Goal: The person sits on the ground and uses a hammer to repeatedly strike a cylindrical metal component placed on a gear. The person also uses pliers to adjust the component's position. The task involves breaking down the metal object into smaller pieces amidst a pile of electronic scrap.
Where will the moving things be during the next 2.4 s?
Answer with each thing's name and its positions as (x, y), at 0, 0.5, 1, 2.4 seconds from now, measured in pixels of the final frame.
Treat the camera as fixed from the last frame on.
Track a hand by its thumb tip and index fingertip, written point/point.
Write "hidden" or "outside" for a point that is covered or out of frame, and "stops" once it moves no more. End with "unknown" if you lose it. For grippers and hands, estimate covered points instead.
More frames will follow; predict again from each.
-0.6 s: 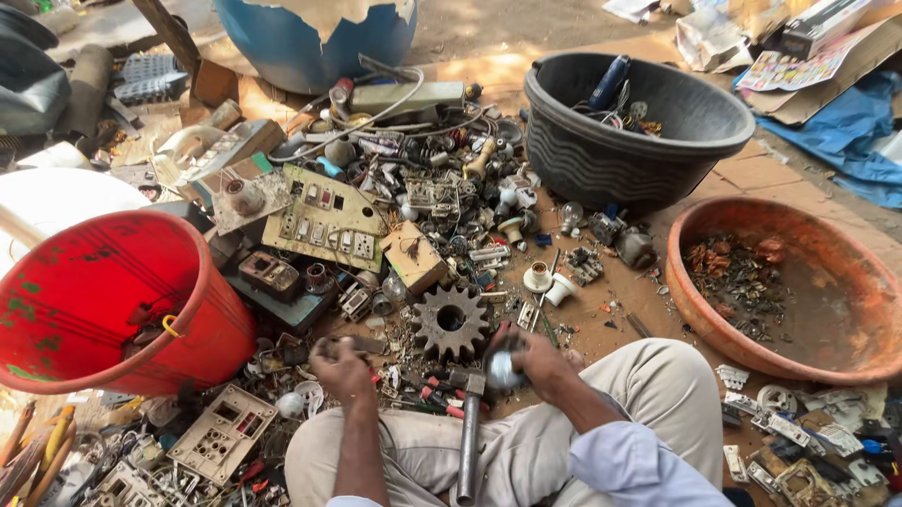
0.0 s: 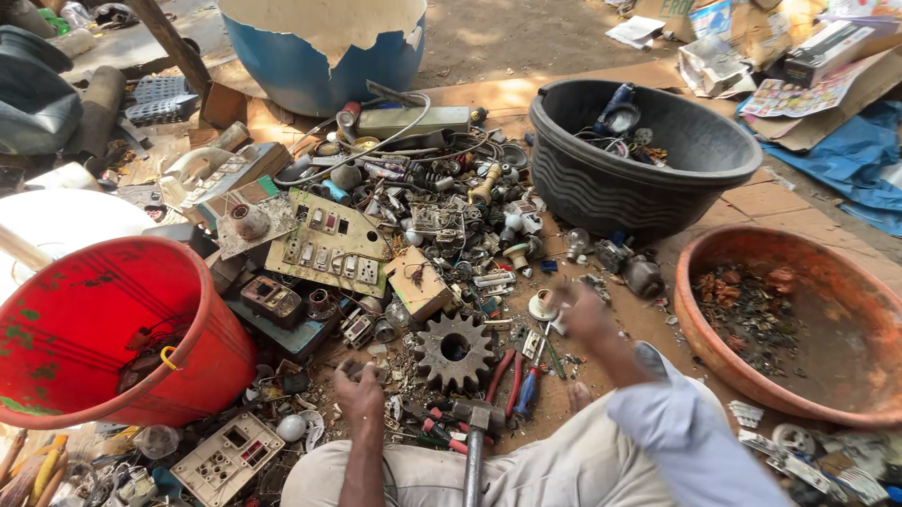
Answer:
small cylindrical metal component: (352, 370) (370, 359) (370, 351) (385, 387)
left hand: (371, 366)/(355, 363) (381, 356)/(364, 349) (382, 346)/(368, 340) (397, 393)/(378, 377)
right hand: (554, 302)/(547, 277) (479, 381)/(483, 361) (450, 348)/(451, 334) (477, 410)/(477, 411)

